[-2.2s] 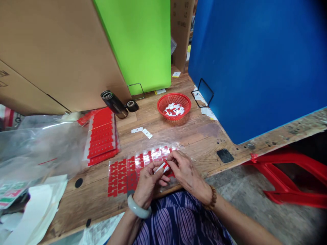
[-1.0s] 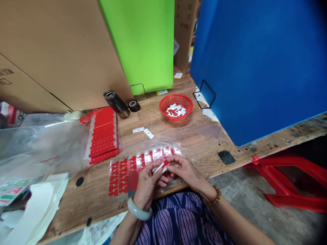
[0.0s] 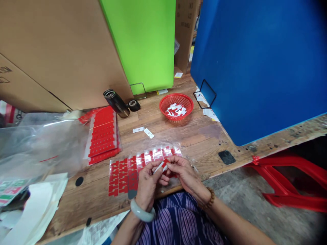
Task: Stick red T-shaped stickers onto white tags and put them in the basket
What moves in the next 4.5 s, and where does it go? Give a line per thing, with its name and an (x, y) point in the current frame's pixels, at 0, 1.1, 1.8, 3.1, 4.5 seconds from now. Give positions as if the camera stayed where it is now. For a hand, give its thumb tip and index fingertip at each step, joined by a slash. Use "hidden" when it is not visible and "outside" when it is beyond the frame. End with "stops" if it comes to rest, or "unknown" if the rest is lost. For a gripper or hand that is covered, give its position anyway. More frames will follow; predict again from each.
white tag: (149, 133) (149, 133) (149, 133) (146, 136) (161, 148)
red T-shaped sticker: (166, 162) (162, 165) (159, 165) hidden hidden
left hand: (165, 166)/(162, 162) (163, 167)/(161, 164) (157, 164)/(159, 161) (160, 166)/(158, 161) (164, 149)/(162, 149)
right hand: (167, 164)/(166, 163) (162, 161)/(165, 167) (160, 158)/(165, 163) (151, 137)/(152, 138) (183, 152)/(179, 153)

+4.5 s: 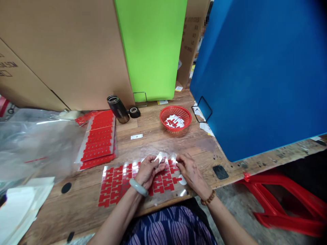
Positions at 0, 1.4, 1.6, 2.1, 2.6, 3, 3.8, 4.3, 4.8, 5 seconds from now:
white tag: (159, 158) (166, 156) (167, 156) (167, 155) (167, 155) (166, 156) (160, 178) stops
red T-shaped sticker: hidden hidden hidden hidden (173, 164) (176, 170) (164, 179) stops
left hand: (162, 159)/(159, 159) (169, 156)/(168, 156) (169, 156)/(167, 156) (169, 156)/(167, 156) (169, 156)/(167, 156) (169, 158)/(166, 156) (166, 186)/(164, 175) stops
right hand: (179, 163)/(176, 164) (178, 165)/(176, 166) (178, 166)/(175, 164) (178, 168)/(175, 171) (177, 171)/(175, 175) (182, 170)/(183, 172) (169, 176)/(169, 177) stops

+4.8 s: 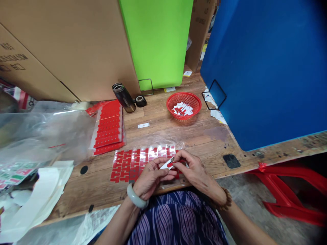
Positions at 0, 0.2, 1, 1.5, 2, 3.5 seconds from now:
left hand: (173, 171)/(171, 160) (173, 171)/(171, 160) (173, 165)/(170, 161) (173, 164)/(168, 160) (172, 165)/(168, 160) (169, 166)/(166, 160)
right hand: (176, 163)/(175, 164) (176, 163)/(175, 164) (174, 163)/(174, 164) (175, 161)/(174, 164) (174, 158)/(173, 161) (173, 156)/(172, 155)

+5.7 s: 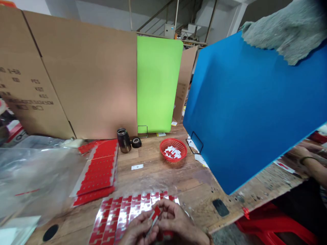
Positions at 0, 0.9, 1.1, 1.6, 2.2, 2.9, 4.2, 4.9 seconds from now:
white tag: (137, 167) (137, 167) (137, 167) (136, 164) (153, 194) (152, 193) (156, 184) (159, 190)
red T-shaped sticker: hidden hidden hidden hidden hidden hidden (166, 188) (171, 193)
left hand: (156, 222)/(153, 213) (161, 225)/(161, 200) (164, 223)/(162, 199) (162, 221)/(161, 198) (152, 199)/(152, 192) (153, 195)/(153, 192) (160, 181)/(158, 183) (160, 192)/(160, 189)
right hand: (159, 225)/(155, 210) (146, 165)/(144, 165) (139, 167)/(136, 169) (138, 166)/(135, 167) (154, 196)/(156, 193) (171, 185)/(169, 186) (170, 189)/(169, 193) (174, 194)/(178, 193)

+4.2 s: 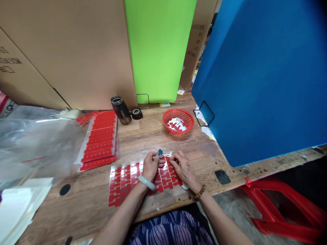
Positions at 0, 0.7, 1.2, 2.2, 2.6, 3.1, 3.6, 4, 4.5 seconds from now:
white tag: (159, 154) (162, 161) (162, 180) (164, 182) (164, 183) (165, 182) (165, 182) (165, 182) (162, 180)
red T-shaped sticker: (168, 159) (174, 166) (167, 180) (167, 182) (167, 183) (168, 182) (168, 182) (167, 182) (166, 179)
left hand: (162, 153)/(160, 155) (162, 163)/(162, 160) (167, 187)/(166, 175) (169, 190)/(169, 177) (169, 190)/(169, 177) (170, 190)/(170, 176) (170, 189)/(170, 176) (171, 188)/(170, 176) (169, 182)/(166, 175)
right hand: (173, 160)/(172, 164) (177, 167)/(181, 166) (172, 177)/(173, 178) (174, 180)/(173, 180) (175, 180)/(173, 181) (176, 181)/(173, 182) (176, 181)/(173, 182) (175, 180)/(173, 182) (171, 180)/(170, 182)

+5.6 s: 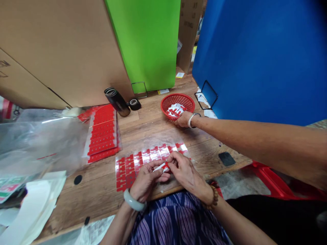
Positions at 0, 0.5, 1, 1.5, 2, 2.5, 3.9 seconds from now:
white tag: (160, 167) (159, 167) (158, 169) (156, 171) (156, 170) (155, 170) (154, 174)
left hand: (167, 169)/(167, 162) (167, 169)/(165, 163) (167, 170)/(165, 164) (165, 172)/(163, 167) (162, 173)/(161, 166) (163, 172)/(161, 166) (163, 173)/(160, 168)
right hand: (171, 163)/(169, 164) (170, 163)/(168, 165) (169, 165)/(167, 166) (170, 161)/(166, 155) (170, 163)/(169, 169) (164, 169)/(166, 170) (165, 163)/(165, 169)

